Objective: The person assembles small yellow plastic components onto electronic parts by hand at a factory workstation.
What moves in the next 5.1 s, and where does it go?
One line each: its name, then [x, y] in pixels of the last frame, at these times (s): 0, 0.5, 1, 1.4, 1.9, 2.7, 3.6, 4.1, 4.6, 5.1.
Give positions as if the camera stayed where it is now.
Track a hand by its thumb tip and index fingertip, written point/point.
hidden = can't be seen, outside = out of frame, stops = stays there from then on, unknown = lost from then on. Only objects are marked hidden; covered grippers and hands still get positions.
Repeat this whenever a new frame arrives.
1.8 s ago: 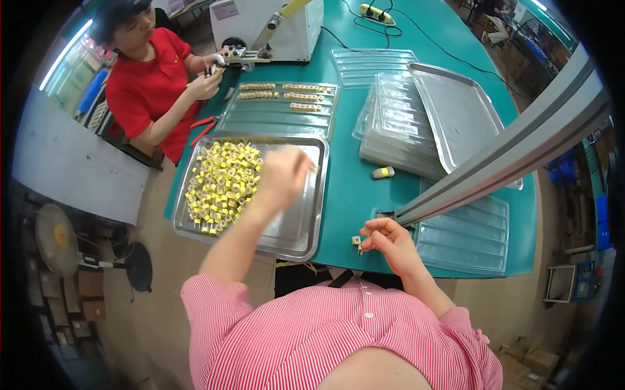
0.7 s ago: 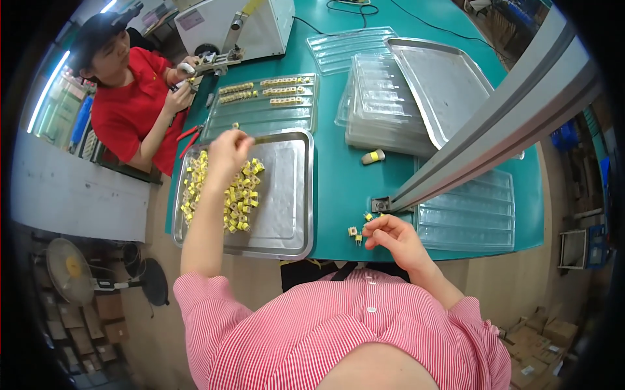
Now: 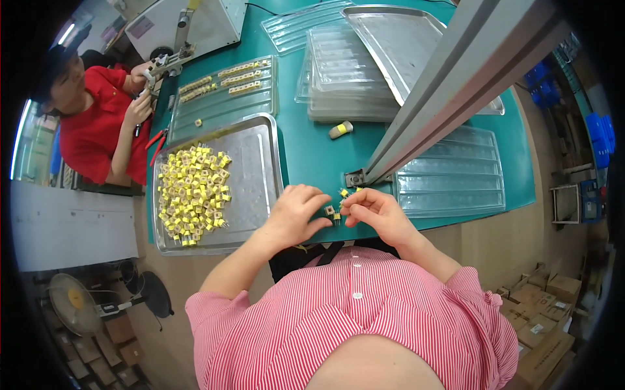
small yellow-taped component with wire leads: [330, 210] [326, 206] [339, 208] [339, 205] [342, 213] [340, 209] [340, 213] [343, 210] [344, 212] [344, 207]
left hand: [322, 219]/[324, 198] [323, 216]/[319, 203] [338, 217]/[333, 210] [334, 213]/[332, 204] [341, 219]/[342, 202] [335, 212]/[337, 201] [334, 215]/[336, 204] [334, 213]/[335, 197] [336, 212]/[336, 199] [342, 219]/[332, 204]
right hand: [353, 208]/[346, 205] [347, 205]/[338, 199] [345, 210]/[343, 202] [351, 199]/[344, 197] [349, 202]/[342, 198] [344, 204]/[342, 196] [346, 213]/[347, 198] [348, 211]/[350, 197] [348, 214]/[353, 200] [349, 204]/[352, 191]

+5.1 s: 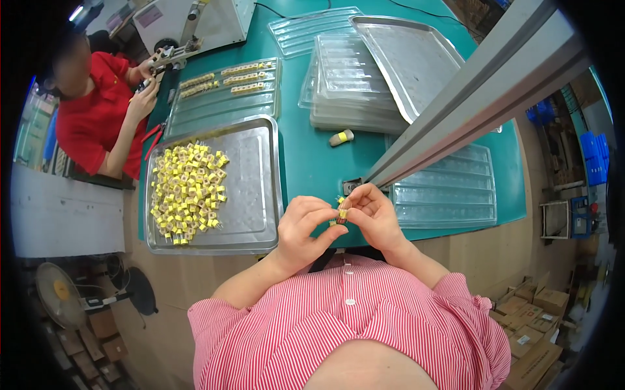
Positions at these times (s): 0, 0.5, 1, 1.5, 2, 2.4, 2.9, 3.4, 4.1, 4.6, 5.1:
left hand: [340, 225]/[332, 210] [338, 219]/[331, 215] [332, 220]/[330, 212] [334, 222]/[331, 216] [334, 222]/[331, 218] [336, 225]/[329, 213] [336, 223]/[333, 217] [334, 222]/[331, 214] [337, 224]/[331, 219] [338, 227]/[331, 223] [334, 222]/[333, 224]
right hand: [348, 211]/[352, 199] [346, 214]/[349, 200] [346, 213]/[347, 199] [345, 217]/[349, 202] [345, 221]/[348, 206] [346, 208]/[344, 201] [346, 211]/[347, 203] [347, 207]/[346, 200] [342, 211]/[340, 201] [346, 212]/[340, 204] [344, 217]/[339, 207]

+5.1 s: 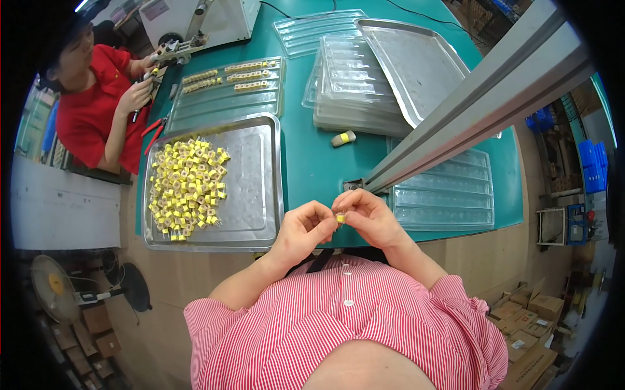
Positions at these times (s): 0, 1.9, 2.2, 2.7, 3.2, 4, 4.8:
small yellow-taped component with wire leads: [340, 218] [343, 215] [343, 220] [340, 219] [339, 224] [330, 222] [331, 207]
left hand: [335, 222]/[333, 224] [343, 227]/[337, 214] [339, 226]/[334, 220] [335, 225]/[331, 217] [335, 228]/[331, 222] [322, 213]/[326, 207] [323, 215]/[321, 207]
right hand: [345, 217]/[340, 207] [349, 211]/[350, 195] [348, 217]/[348, 199] [345, 217]/[345, 199] [344, 226]/[345, 204] [337, 219]/[335, 200] [338, 202]/[335, 200]

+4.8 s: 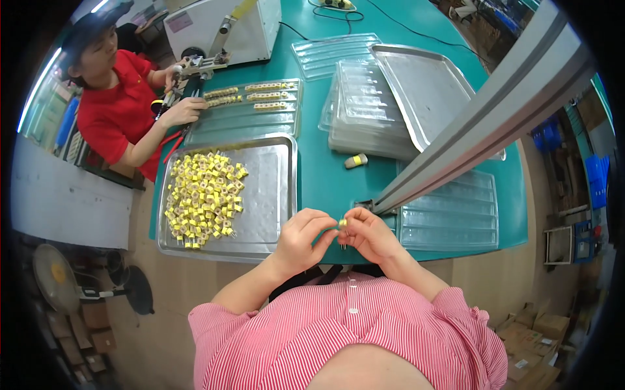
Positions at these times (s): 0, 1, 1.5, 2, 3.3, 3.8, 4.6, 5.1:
small yellow-taped component with wire leads: [343, 223] [336, 220] [237, 130] [217, 134] stops
small yellow-taped component with wire leads: [352, 219] [352, 219] [352, 219] [352, 219] [352, 219] [352, 219] [349, 220] [356, 231]
left hand: [334, 232]/[333, 224] [331, 223]/[328, 225] [229, 132]/[227, 131] [212, 126]/[212, 127] [353, 210]/[360, 195] [340, 218]/[355, 216] [343, 228]/[342, 218] [347, 238]/[345, 228]
right hand: [349, 220]/[346, 219] [343, 219]/[340, 218] [347, 226]/[339, 222] [354, 232]/[344, 231] [337, 265]/[328, 264] [332, 258]/[325, 256] [353, 223]/[347, 213] [357, 229]/[352, 224]

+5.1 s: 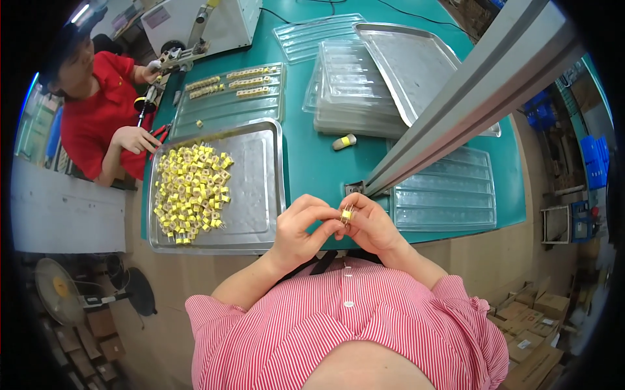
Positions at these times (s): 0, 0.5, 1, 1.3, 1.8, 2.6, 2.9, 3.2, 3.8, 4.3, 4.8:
small yellow-taped component with wire leads: [347, 214] [344, 226] [344, 225] [346, 230] [348, 225] [342, 227] [342, 225] [342, 232] [344, 230] [340, 222] [341, 218]
left hand: [337, 223]/[334, 212] [333, 220]/[332, 221] [335, 226]/[337, 222] [338, 229]/[339, 222] [341, 232]/[340, 223] [333, 225]/[332, 223] [336, 229]/[334, 222] [338, 236]/[334, 228] [340, 234]/[336, 224] [339, 229]/[336, 215] [340, 226]/[335, 210]
right hand: [347, 213]/[343, 207] [346, 227]/[344, 218] [347, 226]/[344, 215] [349, 233]/[347, 223] [350, 227]/[347, 217] [345, 231]/[341, 220] [345, 228]/[342, 218] [347, 234]/[343, 225] [348, 233]/[343, 222] [345, 220]/[338, 211] [345, 218]/[341, 209]

